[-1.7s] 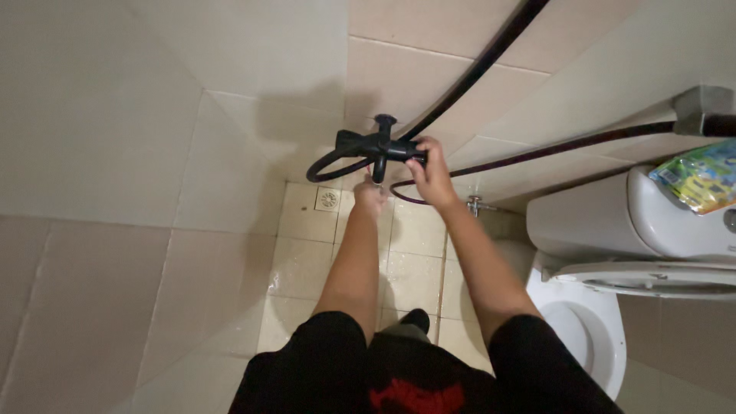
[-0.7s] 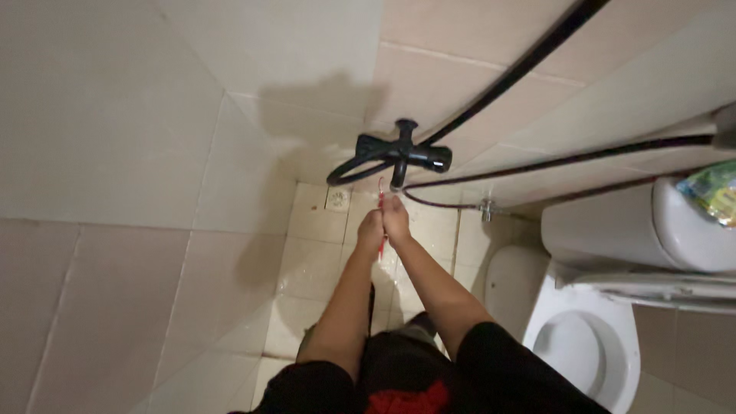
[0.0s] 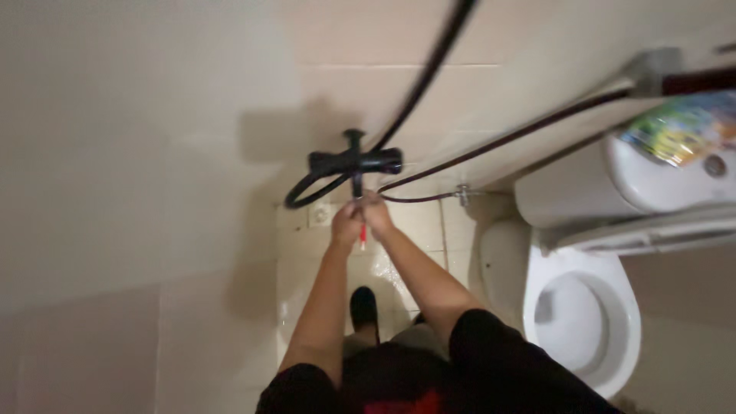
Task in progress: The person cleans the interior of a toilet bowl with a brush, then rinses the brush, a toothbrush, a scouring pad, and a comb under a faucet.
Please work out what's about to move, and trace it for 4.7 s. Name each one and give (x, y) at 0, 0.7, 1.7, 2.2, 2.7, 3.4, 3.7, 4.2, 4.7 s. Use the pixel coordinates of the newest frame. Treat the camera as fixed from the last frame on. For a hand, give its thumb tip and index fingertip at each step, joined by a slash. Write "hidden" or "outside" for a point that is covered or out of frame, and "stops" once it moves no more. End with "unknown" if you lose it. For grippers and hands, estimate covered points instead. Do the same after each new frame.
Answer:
red and white toothbrush: (363, 224) (433, 218) (679, 234) (654, 235) (546, 255) (353, 241) (353, 237) (355, 235) (344, 236)
yellow sponge with steel scourer: hidden outside (733, 203) outside (625, 281) (362, 234) (343, 218) (354, 216) (345, 231)
left hand: (360, 208)/(361, 203) (434, 221)/(436, 217) (676, 243)/(672, 239) (655, 242)/(651, 238) (567, 263)/(553, 250) (347, 232)/(352, 226) (338, 215)/(342, 210) (354, 210)/(358, 208) (344, 222)/(344, 216)
right hand: (359, 195)/(353, 194) (441, 237)/(443, 227) (676, 222)/(718, 198) outside (605, 300)/(608, 264) (366, 229)/(366, 222) (354, 212)/(348, 210) (369, 218)/(366, 209) (349, 212)/(348, 197)

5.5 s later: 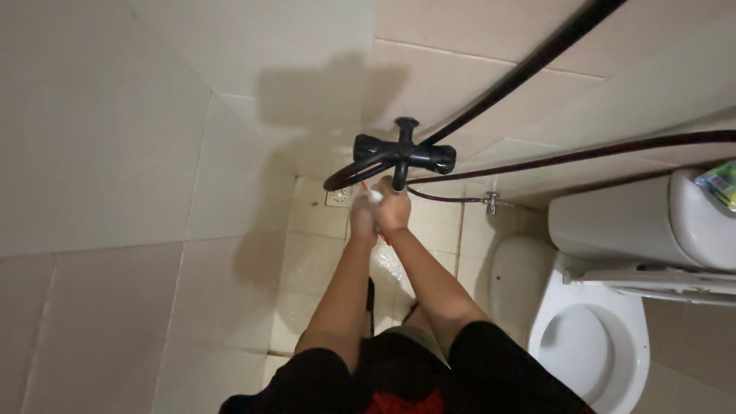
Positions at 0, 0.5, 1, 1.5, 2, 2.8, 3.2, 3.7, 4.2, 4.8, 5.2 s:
red and white toothbrush: (374, 212) (368, 208) (362, 204) (383, 218) (419, 230) (478, 249) (582, 260) (604, 248) (570, 255) (375, 241) (332, 238)
yellow sponge with steel scourer: (378, 207) (380, 204) (381, 206) (382, 208) (421, 229) (487, 265) (597, 279) (619, 270) (585, 275) (395, 253) (354, 249)
white scrub brush with black bristles: outside outside outside outside outside outside outside outside (722, 313) (440, 246) (381, 217)
left hand: (371, 195)/(375, 188) (376, 187)/(382, 185) (363, 192)/(376, 194) (374, 176)/(389, 172) (384, 183)/(385, 180) (497, 241)/(489, 238) (608, 257)/(599, 247) (632, 244)/(617, 230) (596, 248)/(590, 236) (385, 230)/(382, 223) (340, 227)/(339, 222)
right hand: (368, 196)/(378, 186) (378, 190)/(387, 181) (369, 190)/(379, 189) (389, 179)/(396, 173) (386, 192)/(387, 178) (644, 262)/(647, 258) (728, 234)/outside outside (727, 307)/(715, 287) (448, 246)/(443, 237) (385, 215)/(382, 202)

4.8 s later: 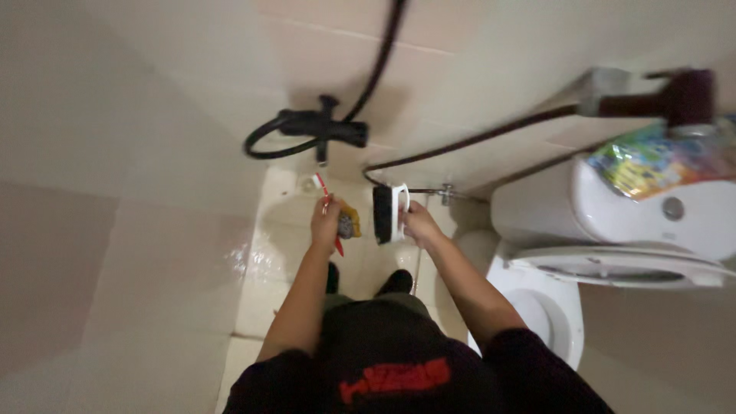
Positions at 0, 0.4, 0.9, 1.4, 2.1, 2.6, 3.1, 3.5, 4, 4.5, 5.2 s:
red and white toothbrush: (329, 212) (290, 211) (277, 204) (280, 205) (296, 203) (296, 205) (298, 208) (299, 210) (300, 210) (325, 194) (317, 198)
yellow sponge with steel scourer: (348, 222) (310, 221) (294, 212) (298, 215) (314, 212) (314, 213) (315, 218) (316, 220) (317, 221) (341, 194) (336, 203)
white scrub brush with black bristles: (390, 214) (334, 191) (327, 169) (329, 153) (350, 154) (348, 169) (358, 161) (338, 170) (327, 165) (351, 154) (347, 155)
black faucet knob: (357, 135) (357, 135) (357, 135) (357, 135) (357, 135) (357, 135) (357, 135) (357, 135) (357, 135) (357, 135) (332, 121)
left hand: (337, 200)/(336, 195) (296, 200)/(297, 198) (282, 192)/(284, 188) (286, 193)/(285, 191) (302, 189)/(301, 186) (302, 193)/(302, 190) (304, 195)/(304, 193) (304, 200)/(304, 197) (305, 200)/(304, 198) (326, 175)/(334, 179) (320, 183)/(323, 184)
right hand: (399, 215)/(395, 207) (341, 191)/(338, 180) (337, 161)/(330, 160) (349, 145)/(339, 141) (366, 151)/(356, 146) (363, 168)/(352, 163) (373, 161)/(363, 157) (351, 164)/(345, 159) (334, 168)/(340, 172) (365, 137)/(361, 134) (353, 111)/(358, 130)

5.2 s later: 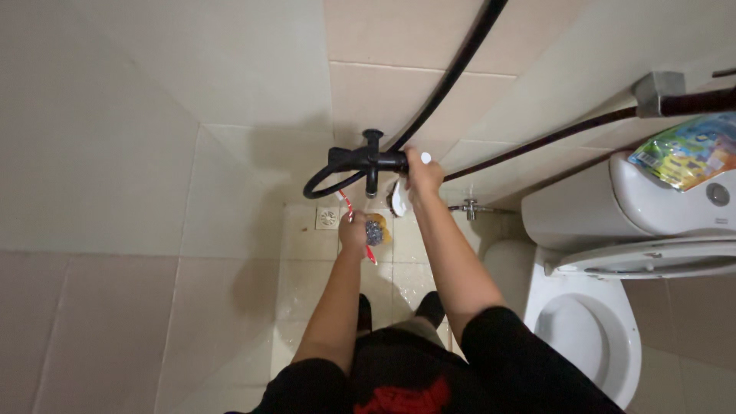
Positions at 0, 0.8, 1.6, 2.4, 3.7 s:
red and white toothbrush: (357, 225) (378, 247) (506, 344) outside (634, 216)
yellow sponge with steel scourer: (376, 231) (396, 261) (511, 364) outside (667, 180)
white scrub brush with black bristles: (405, 190) (427, 232) (550, 368) outside hidden
black faucet knob: (405, 162) (396, 194) (396, 194) hidden hidden
left hand: (360, 211)/(362, 212) (389, 237)/(389, 236) (524, 339)/(520, 336) outside (509, 142)/(539, 135)
right hand: (409, 146)/(410, 164) (426, 220)/(428, 218) (545, 365)/(531, 370) outside unknown

